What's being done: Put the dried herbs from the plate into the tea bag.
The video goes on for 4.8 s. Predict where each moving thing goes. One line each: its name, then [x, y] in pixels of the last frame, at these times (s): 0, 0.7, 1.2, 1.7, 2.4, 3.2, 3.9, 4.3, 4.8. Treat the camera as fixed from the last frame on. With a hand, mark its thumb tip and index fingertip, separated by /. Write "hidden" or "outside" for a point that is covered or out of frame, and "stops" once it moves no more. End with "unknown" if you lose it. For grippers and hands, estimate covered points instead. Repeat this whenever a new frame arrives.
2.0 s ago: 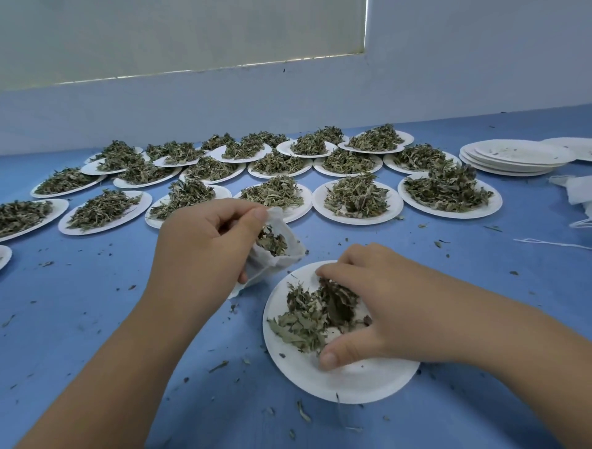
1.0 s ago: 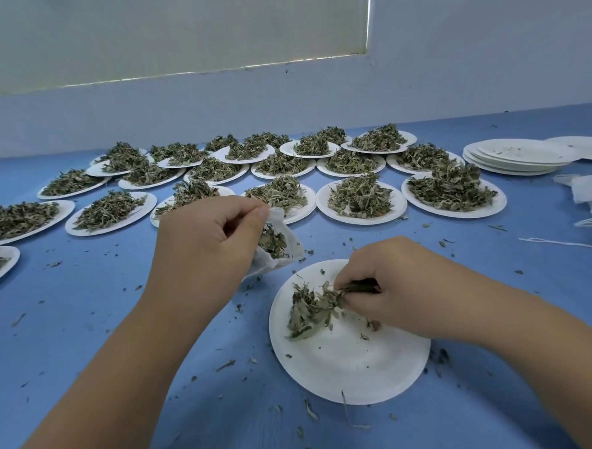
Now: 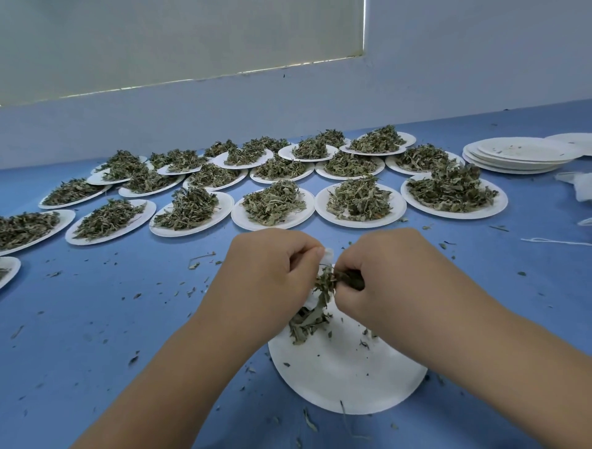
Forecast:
white mesh tea bag: [319, 273] [323, 294] [316, 291] [308, 289] [301, 277] [297, 268] [297, 275] [288, 275] [291, 263]
bunch of dried green herbs: [328, 285] [324, 294] [333, 277] [323, 277] [311, 264] [308, 260] [305, 264] [296, 262] [307, 316]
left hand: [319, 246]/[315, 266] [325, 249]/[330, 268] [316, 244]/[329, 264] [311, 239]/[327, 251] [304, 234]/[320, 248] [292, 227]/[304, 241] [303, 232]/[317, 250] [290, 231]/[303, 240] [289, 227]/[302, 241]
right hand: [335, 271]/[342, 287] [328, 278]/[344, 291] [303, 271]/[316, 276] [311, 261]/[313, 260] [308, 271]/[298, 269] [317, 275]/[312, 266] [308, 269]/[299, 264] [291, 265]/[289, 270] [275, 259]/[301, 230]

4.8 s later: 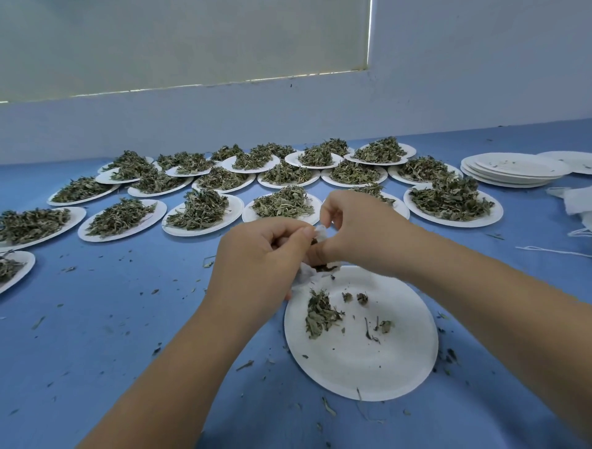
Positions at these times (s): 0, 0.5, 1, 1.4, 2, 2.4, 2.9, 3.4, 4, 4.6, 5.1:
white mesh tea bag: [310, 262] [302, 261] [309, 261] [313, 262] [311, 262] [306, 256] [304, 255] [306, 254] [314, 262] [328, 277] [327, 274]
bunch of dried green herbs: [320, 313] [320, 313] [320, 313] [320, 313] [320, 313] [321, 313] [320, 316] [309, 322] [341, 271] [339, 267] [331, 269]
left hand: [310, 228]/[322, 242] [302, 221]/[310, 236] [301, 225]/[310, 241] [306, 229]/[316, 243] [304, 228]/[313, 243] [295, 219]/[307, 231] [297, 219]/[305, 233] [296, 220]/[307, 236] [307, 229]/[316, 241] [329, 238]/[340, 249] [325, 236]/[338, 245]
right hand: [294, 258]/[318, 232] [292, 247]/[306, 252] [345, 306]/[326, 289] [386, 317]/[364, 313] [368, 328]/[354, 345] [331, 300]/[316, 300] [301, 336]/[297, 303] [316, 316]/[295, 319] [338, 276]/[339, 284] [328, 272]/[328, 273] [334, 266]/[335, 261]

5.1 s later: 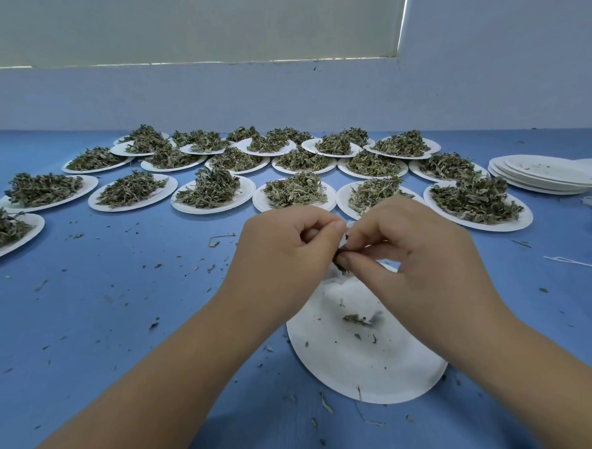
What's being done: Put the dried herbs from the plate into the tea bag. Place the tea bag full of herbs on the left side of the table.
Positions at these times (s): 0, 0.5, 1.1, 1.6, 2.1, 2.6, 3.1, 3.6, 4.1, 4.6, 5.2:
white mesh tea bag: [337, 264] [329, 245] [336, 247] [335, 246] [326, 243] [313, 230] [325, 246] [313, 236] [326, 234] [328, 232] [321, 216]
bunch of dried green herbs: [341, 259] [326, 243] [328, 245] [328, 244] [325, 240] [319, 231] hidden hidden hidden hidden [313, 220]
left hand: [339, 223]/[352, 234] [319, 208]/[328, 226] [320, 208]/[329, 225] [319, 209]/[328, 225] [316, 206]/[326, 221] [306, 196]/[318, 210] [332, 217]/[342, 230] [313, 204]/[324, 219] [322, 204]/[332, 222] [323, 201]/[335, 217] [295, 250]/[307, 199]
right hand: [345, 256]/[347, 250] [372, 284]/[354, 274] [345, 318]/[326, 324] [345, 307]/[335, 315] [342, 224]/[344, 228] [329, 206]/[317, 189] [324, 247]/[312, 242] [305, 234]/[301, 236] [311, 239]/[302, 236] [304, 222]/[304, 236] [328, 197]/[318, 192]

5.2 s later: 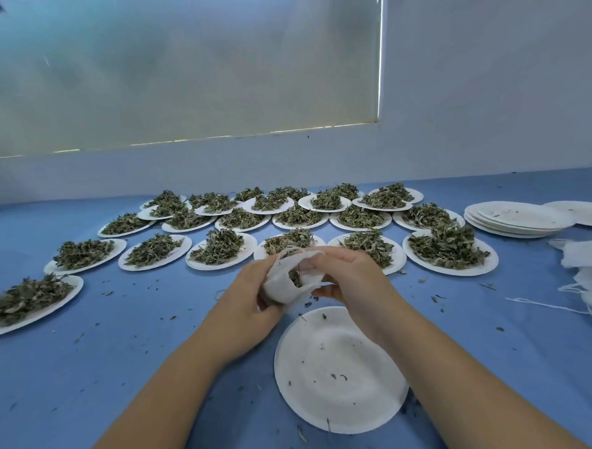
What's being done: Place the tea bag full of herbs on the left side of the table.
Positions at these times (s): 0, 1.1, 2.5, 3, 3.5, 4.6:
white mesh tea bag: [291, 277] outside outside hidden hidden hidden
white paper plate: [341, 369] [341, 369] [341, 369] [341, 369] [358, 353] [534, 195]
left hand: [283, 301]/[289, 259] outside [35, 315]/[31, 324] [300, 310]/[279, 312] [299, 322]/[294, 314] [378, 267]/[381, 265]
right hand: [302, 258]/[293, 256] outside [65, 266]/[62, 270] [365, 285]/[362, 304] [398, 311]/[407, 331] [547, 212]/[551, 210]

